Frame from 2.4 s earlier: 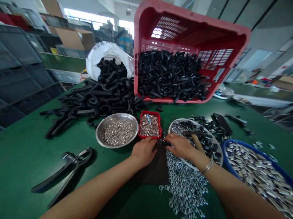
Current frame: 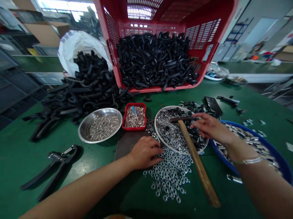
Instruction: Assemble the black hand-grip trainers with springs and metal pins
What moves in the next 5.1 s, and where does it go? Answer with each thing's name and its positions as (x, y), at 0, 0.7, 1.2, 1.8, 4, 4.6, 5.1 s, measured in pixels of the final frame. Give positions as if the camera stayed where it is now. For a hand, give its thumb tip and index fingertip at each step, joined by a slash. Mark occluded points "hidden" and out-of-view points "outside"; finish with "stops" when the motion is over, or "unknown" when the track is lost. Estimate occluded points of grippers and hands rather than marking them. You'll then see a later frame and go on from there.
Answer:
silver coil spring: hidden (195, 171) (168, 167) (151, 162) (193, 147) (143, 136) (138, 139)
short black grip handle: hidden hidden hidden hidden (156, 92) (139, 158) (133, 164)
small silver eye nut: hidden hidden (161, 160) (145, 159) hidden hidden (136, 143)
left hand: (162, 160)/(163, 153) (173, 162)/(170, 162) (161, 161)/(160, 162) (144, 159)/(143, 163) (157, 94)/(156, 92) (137, 134)/(147, 144) (140, 139)/(141, 153)
right hand: (194, 123)/(191, 117) (191, 173)/(190, 164) (165, 171)/(167, 163) (151, 167)/(150, 161) (190, 152)/(190, 139) (140, 141)/(140, 129) (135, 139)/(135, 134)

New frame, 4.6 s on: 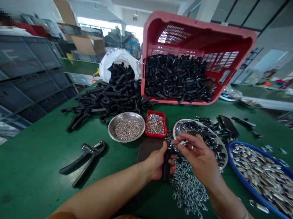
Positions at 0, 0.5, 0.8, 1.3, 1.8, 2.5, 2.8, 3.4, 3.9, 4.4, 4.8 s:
silver coil spring: (184, 142) (171, 145) (163, 144) (162, 144) (162, 144) (160, 145) (161, 145) (163, 144) (156, 138) (157, 138) (156, 135)
short black grip handle: (167, 163) (159, 167) (155, 157) (156, 157) (155, 159) (154, 160) (155, 159) (153, 159) (154, 151) (154, 151) (152, 149)
adjustment screw with black knob: hidden hidden hidden hidden hidden hidden (179, 164) (172, 153) (158, 158) (165, 148) (166, 144)
left hand: (164, 140)/(174, 151) (168, 146)/(170, 159) (160, 141)/(163, 149) (160, 142)/(163, 149) (162, 144)/(164, 153) (164, 144)/(165, 151) (162, 143)/(165, 149) (164, 145)/(165, 151) (149, 140)/(160, 152) (163, 143)/(162, 145) (162, 142)/(159, 145)
right hand: (181, 146)/(180, 136) (168, 144)/(166, 140) (179, 150)/(177, 149) (177, 157)/(174, 153) (176, 152)/(174, 152) (167, 150)/(163, 145) (181, 166)/(178, 158) (173, 158)/(169, 152) (161, 172)/(153, 162) (168, 151)/(167, 145) (165, 145)/(169, 156)

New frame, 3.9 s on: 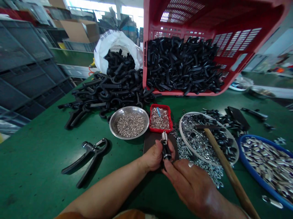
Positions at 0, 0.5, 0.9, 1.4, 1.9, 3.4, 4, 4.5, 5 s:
silver coil spring: (164, 136) (165, 135) (163, 132) (163, 135) (166, 137) (175, 147) stops
short black grip handle: (165, 155) (164, 153) (162, 150) (159, 151) (164, 147) (166, 146) stops
adjustment screw with black knob: (167, 158) (174, 146) (175, 142) (174, 144) (175, 146) (167, 152) stops
left hand: (157, 140)/(169, 151) (172, 142)/(170, 142) (171, 140)/(167, 143) (171, 139)/(167, 143) (178, 148)/(170, 145) (161, 120)/(158, 119) (164, 117)/(163, 117) (172, 138)/(169, 138) (173, 141)/(167, 140)
right hand: (173, 175)/(164, 164) (178, 150)/(177, 143) (175, 143)/(178, 154) (178, 141)/(177, 154) (178, 145)/(175, 159) (216, 166)/(214, 159) unknown

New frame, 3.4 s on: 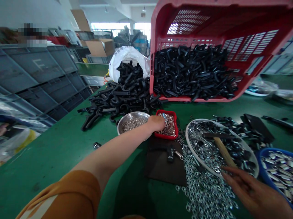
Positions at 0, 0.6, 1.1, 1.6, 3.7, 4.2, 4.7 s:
silver coil spring: (179, 155) (179, 155) (179, 155) (179, 155) hidden hidden (183, 147)
short black grip handle: (164, 150) (164, 150) (164, 150) (164, 150) (168, 155) stops
left hand: (165, 125)/(163, 124) (168, 123)/(168, 122) (175, 144)/(173, 144) (176, 147)/(171, 146) (175, 166)/(166, 144) (120, 101)/(117, 95) (99, 110)/(104, 112)

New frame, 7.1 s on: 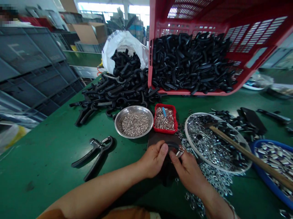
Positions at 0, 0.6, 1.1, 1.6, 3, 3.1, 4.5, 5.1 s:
wooden-handled hammer: (243, 151) (243, 151) (243, 151) (243, 151) (243, 151) (243, 151) (243, 151) (238, 145)
silver coil spring: (180, 153) (179, 149) (178, 144) (172, 146) stops
short black grip handle: (170, 167) (173, 172) (172, 159) (163, 155) stops
long hooked black grip handle: (168, 147) (166, 148) (168, 145) (157, 145) stops
left hand: (168, 145)/(172, 151) (177, 159)/(171, 149) (182, 169)/(169, 139) (171, 167)/(164, 137) (164, 131)/(164, 130) (164, 134)/(164, 134) (168, 145)/(166, 143) (169, 165)/(164, 138)
right hand: (171, 152)/(168, 154) (172, 151)/(170, 153) (171, 141)/(167, 141) (176, 127)/(173, 126) (180, 143)/(178, 144) (179, 143)/(177, 144) (178, 148)/(174, 144) (244, 156)/(251, 155)

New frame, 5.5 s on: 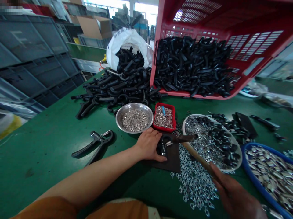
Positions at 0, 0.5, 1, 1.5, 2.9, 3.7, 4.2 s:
wooden-handled hammer: (202, 162) (192, 158) (223, 150) (223, 157) stops
short black grip handle: (162, 150) (162, 150) (163, 152) (156, 142) (161, 137) stops
long hooked black grip handle: (158, 140) (160, 139) (163, 138) (157, 155) stops
adjustment screw with black knob: (163, 153) (163, 153) (164, 155) (162, 134) stops
blue-handled pick tool: (163, 111) (163, 111) (163, 111) (163, 111) (182, 132) (177, 134) (177, 140)
left hand: (166, 160)/(162, 136) (166, 162)/(161, 136) (164, 160)/(162, 140) (162, 127)/(159, 142) (160, 138)/(159, 129) stops
right hand: (221, 185)/(219, 166) (207, 180)/(203, 160) (226, 158)/(226, 154) (174, 145)/(170, 140) (175, 134)/(177, 131) (170, 136)/(174, 135) (168, 141)/(171, 140)

